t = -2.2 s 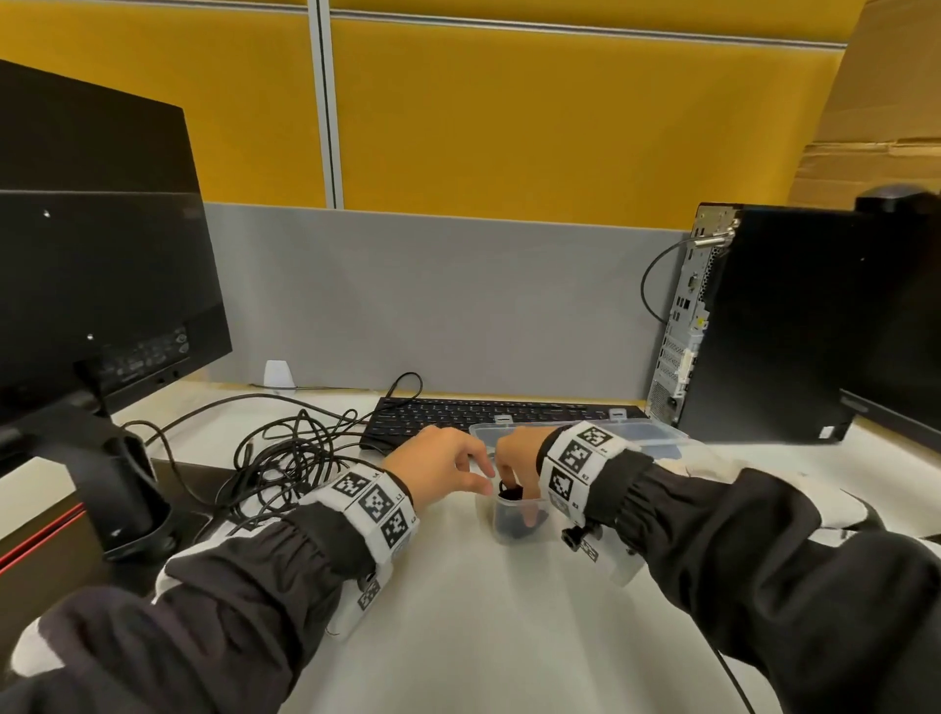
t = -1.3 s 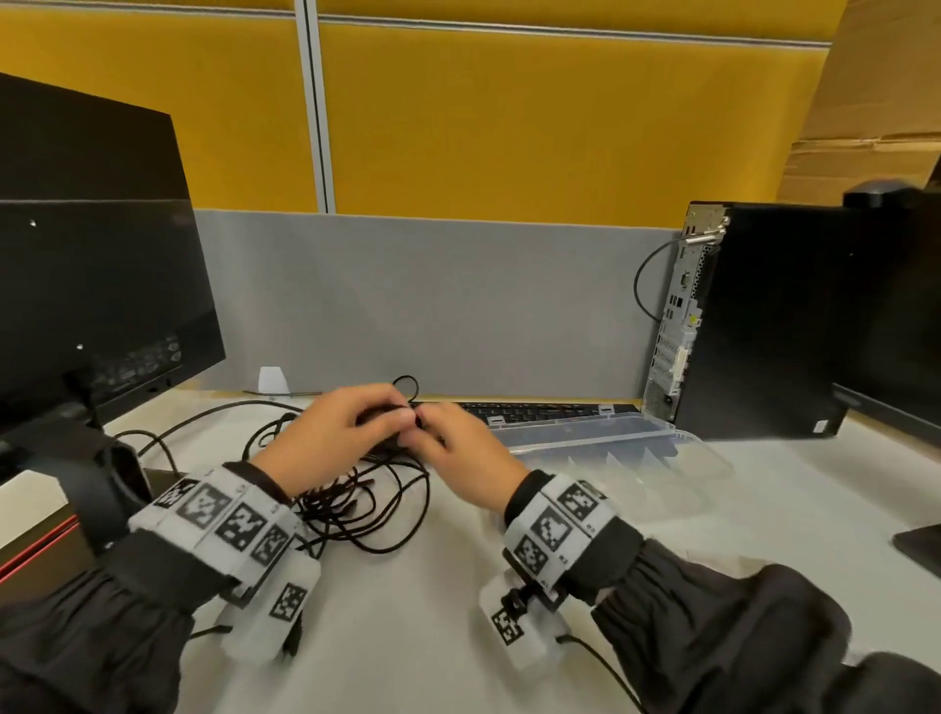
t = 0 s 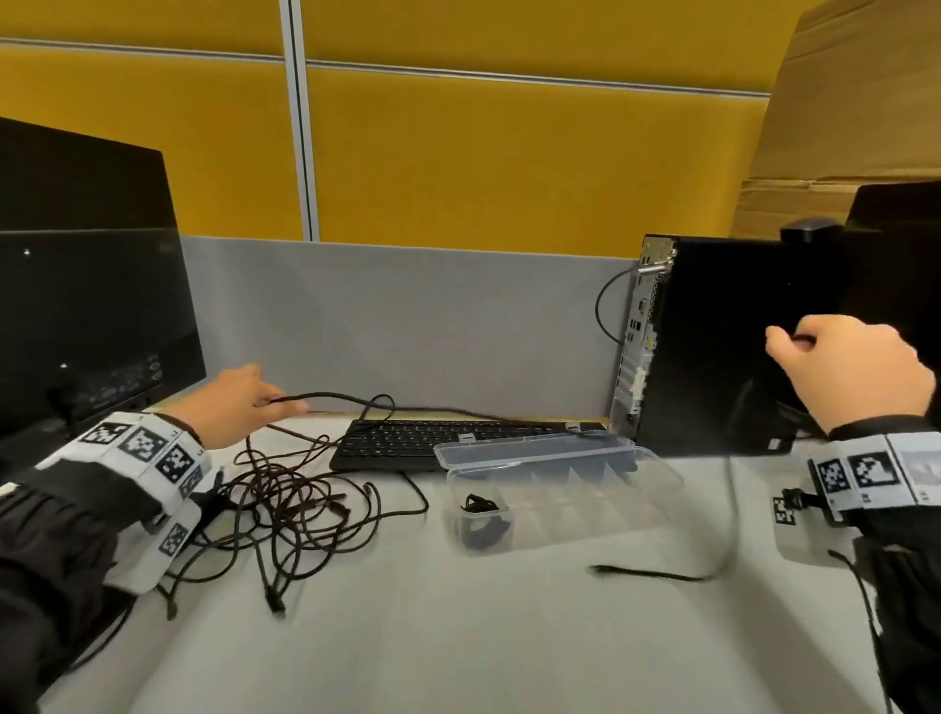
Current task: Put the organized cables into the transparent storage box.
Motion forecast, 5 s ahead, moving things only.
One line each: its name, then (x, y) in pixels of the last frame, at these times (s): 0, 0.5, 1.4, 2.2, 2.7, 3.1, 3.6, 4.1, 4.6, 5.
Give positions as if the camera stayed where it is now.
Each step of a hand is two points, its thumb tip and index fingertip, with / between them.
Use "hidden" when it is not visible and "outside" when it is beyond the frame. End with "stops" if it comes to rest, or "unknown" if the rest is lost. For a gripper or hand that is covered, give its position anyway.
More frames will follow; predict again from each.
long black cable: (470, 414) (509, 400) (514, 473) (615, 376) (532, 366) (481, 442) (507, 413) (518, 434) (541, 420) (529, 379)
tangled bunch of black cables: (288, 515) (301, 454) stops
left hand: (309, 403)/(294, 426) (482, 381)/(456, 377) (433, 385)/(418, 405) (386, 417)/(377, 444) (498, 377)/(512, 402) (467, 339)/(495, 335) (513, 383)/(545, 387) (546, 442)/(512, 478) (441, 352)/(417, 382) (430, 345)/(407, 375)
right hand: (774, 328)/(794, 357) (511, 389)/(493, 457) (545, 374)/(562, 327) (811, 348)/(830, 363) (545, 371)/(545, 395) (480, 501)/(491, 515) (499, 457)/(482, 458) (527, 430)/(530, 439) (597, 385)/(548, 457) (574, 391)/(580, 401)

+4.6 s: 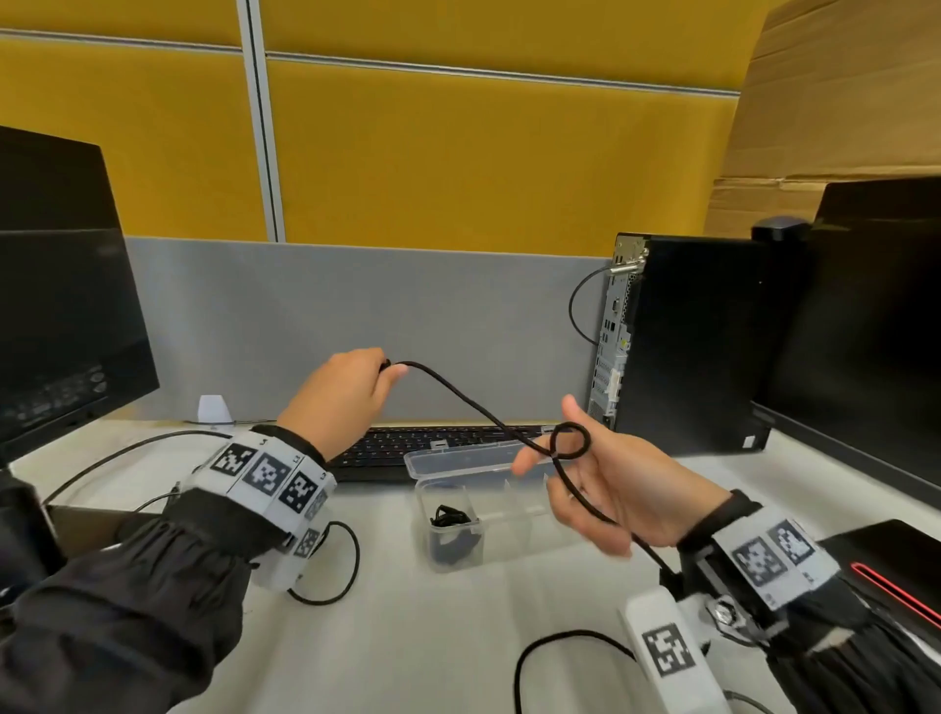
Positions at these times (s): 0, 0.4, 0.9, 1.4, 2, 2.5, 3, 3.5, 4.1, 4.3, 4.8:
long black cable: (507, 430) (496, 386) (491, 417) (494, 378) (493, 388) (478, 379) (477, 397) (505, 372) (403, 388) (459, 477) (432, 487)
left hand: (403, 359)/(379, 392) (391, 352)/(367, 384) (367, 355)/(344, 388) (353, 357)/(345, 396) (312, 333)/(289, 364) (336, 353)/(315, 390) (387, 360)/(367, 411) (429, 399)/(399, 442) (425, 374)/(444, 369) (471, 446)/(471, 505) (433, 446)/(466, 439)
right hand: (563, 393)/(513, 471) (542, 398)/(549, 409) (537, 444)/(550, 475) (527, 411)/(523, 434) (630, 416)/(659, 448) (685, 366)/(688, 337) (557, 397)/(568, 426) (595, 380)/(608, 344) (445, 513)/(466, 538) (475, 458)/(499, 486) (443, 564)/(450, 557)

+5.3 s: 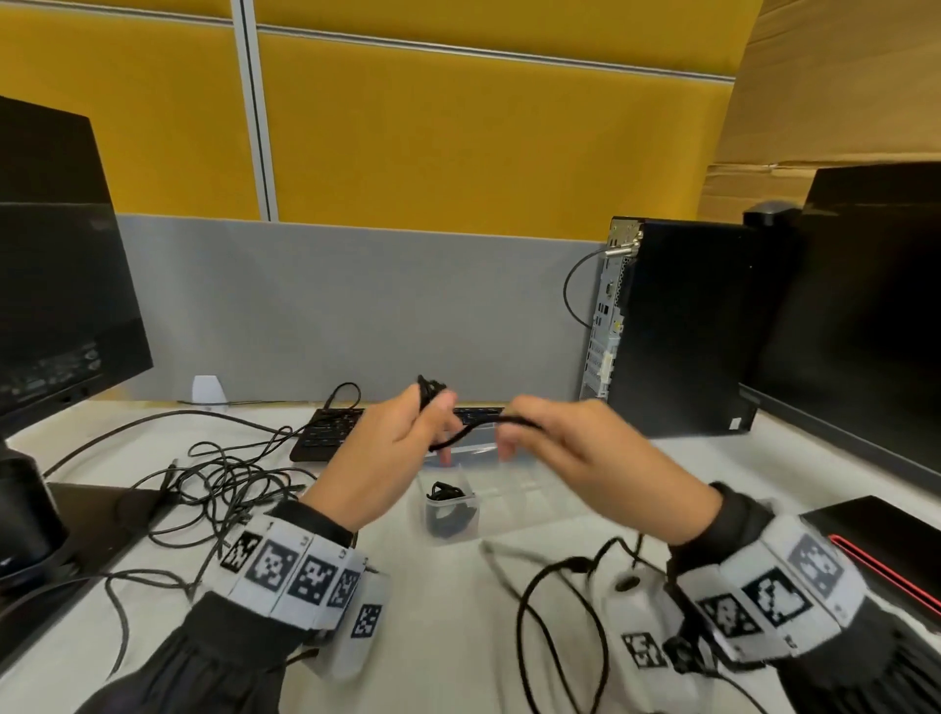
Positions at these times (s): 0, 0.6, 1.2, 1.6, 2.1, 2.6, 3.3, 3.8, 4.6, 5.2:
long black cable: (437, 405) (252, 351) (294, 372) (503, 469) (518, 438) (353, 363) (424, 366) (414, 367) (468, 395) (393, 369)
left hand: (462, 397)/(463, 407) (290, 350)/(248, 388) (322, 361)/(310, 403) (541, 478)/(536, 508) (517, 497)/(486, 494) (373, 362)/(357, 400) (447, 357)/(476, 338) (433, 351)/(461, 360) (504, 426)/(509, 411) (432, 374)/(447, 387)
right hand: (495, 432)/(500, 456) (624, 445)/(664, 482) (620, 372)/(656, 406) (578, 291)/(584, 327) (617, 203)/(623, 245) (719, 302)/(725, 288) (469, 439)/(475, 454) (478, 444)/(498, 450) (480, 328)/(489, 359) (497, 458)/(521, 476)

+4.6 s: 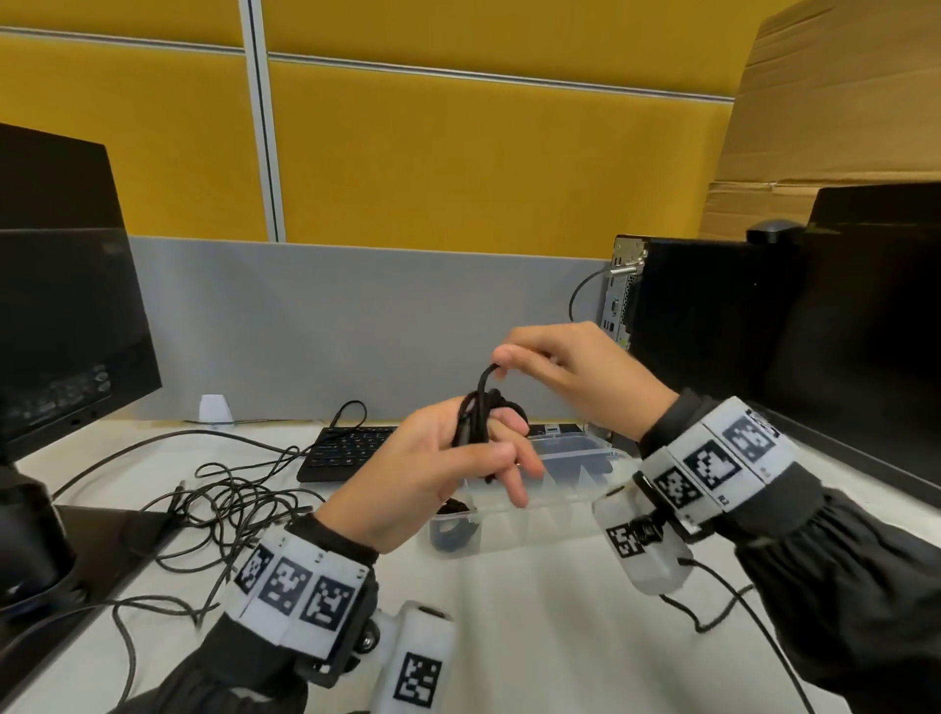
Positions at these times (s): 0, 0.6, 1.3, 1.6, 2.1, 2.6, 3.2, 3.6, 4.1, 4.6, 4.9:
long black cable: (479, 420) (404, 393) (400, 366) (460, 415) (266, 360) (175, 347) (435, 404) (432, 358) (486, 425) (450, 420) (466, 455)
left hand: (517, 452)/(521, 436) (442, 397)/(456, 409) (385, 335)/(427, 333) (476, 395)/(478, 418) (302, 339)/(283, 390) (202, 309)/(215, 366) (447, 348)/(459, 401) (440, 349)/(465, 328) (489, 393)/(512, 431) (470, 393)/(459, 429) (503, 446)/(475, 472)
right hand: (491, 352)/(499, 382) (510, 484)/(534, 502) (487, 517)/(507, 540) (469, 447)/(474, 469) (608, 437)/(627, 468) (761, 460)/(764, 454) (497, 354)/(487, 343) (437, 526)/(458, 544) (510, 376)/(518, 412) (471, 453)/(485, 495) (518, 387)/(529, 410)

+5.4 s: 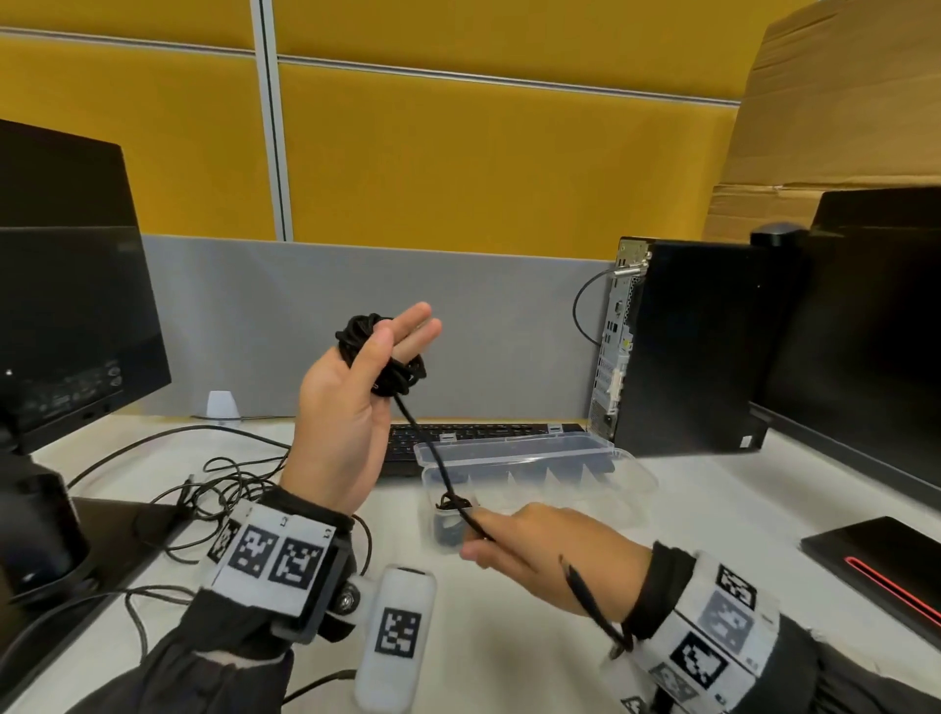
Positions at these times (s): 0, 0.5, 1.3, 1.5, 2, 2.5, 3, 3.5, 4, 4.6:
long black cable: (382, 358) (452, 423) (442, 458) (463, 466) (423, 423) (424, 381) (447, 452) (469, 484) (488, 420) (462, 427)
left hand: (385, 325)/(409, 311) (480, 387)/(469, 436) (474, 473)/(451, 474) (467, 397)/(461, 466) (425, 353)/(418, 426) (384, 326)/(412, 361) (464, 401)/(460, 467) (502, 486)/(477, 463) (473, 403)/(487, 395) (427, 378)/(462, 394)
right hand: (453, 548)/(461, 544) (510, 382)/(519, 398) (555, 347)/(546, 366) (578, 320)/(535, 330) (579, 367)/(572, 367) (452, 438)/(458, 471) (474, 427)/(494, 427) (464, 446)/(456, 450) (529, 390)/(488, 415) (525, 403)/(510, 427)

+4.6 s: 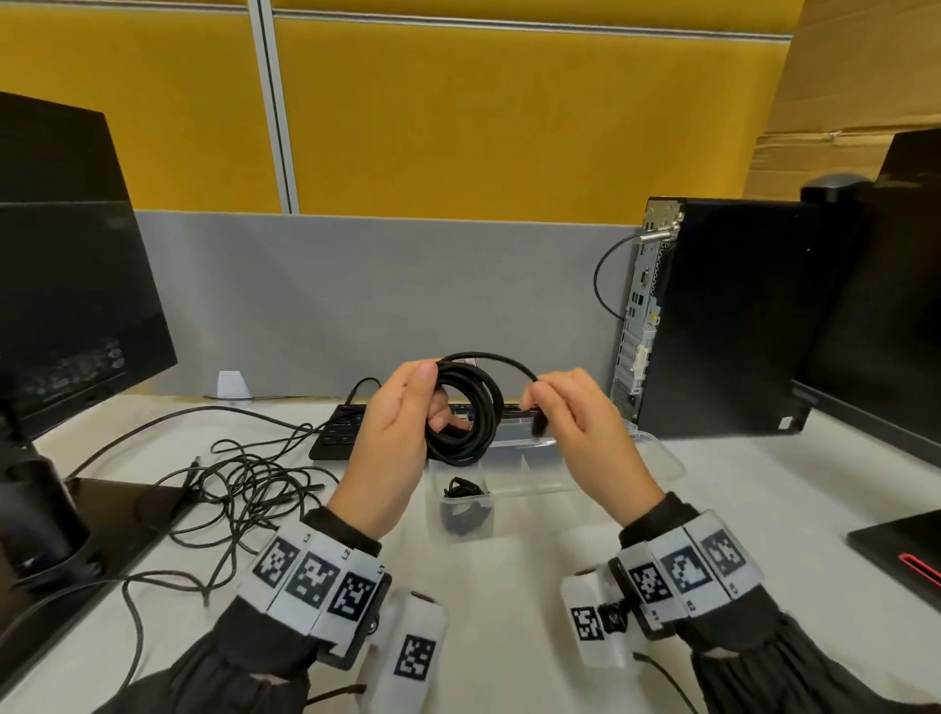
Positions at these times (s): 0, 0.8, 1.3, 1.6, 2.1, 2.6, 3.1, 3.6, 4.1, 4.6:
long black cable: (465, 412) (461, 415) (463, 415) (452, 414) (419, 395) (420, 392) (472, 409) (464, 418) stops
left hand: (423, 360)/(462, 376) (428, 365)/(458, 396) (435, 363)/(459, 383) (427, 364)/(446, 356) (395, 343)/(413, 350) (399, 335)/(415, 347) (432, 349)/(459, 376) (428, 365)/(451, 390) (435, 363)/(454, 371) (438, 367)/(453, 374)
right hand: (535, 385)/(519, 412) (502, 389)/(485, 389) (447, 434)/(447, 416) (482, 392)/(491, 389) (488, 437)/(479, 439) (494, 398)/(505, 425) (516, 375)/(484, 383) (485, 407)/(478, 381) (472, 394)/(456, 389) (478, 392)/(449, 423)

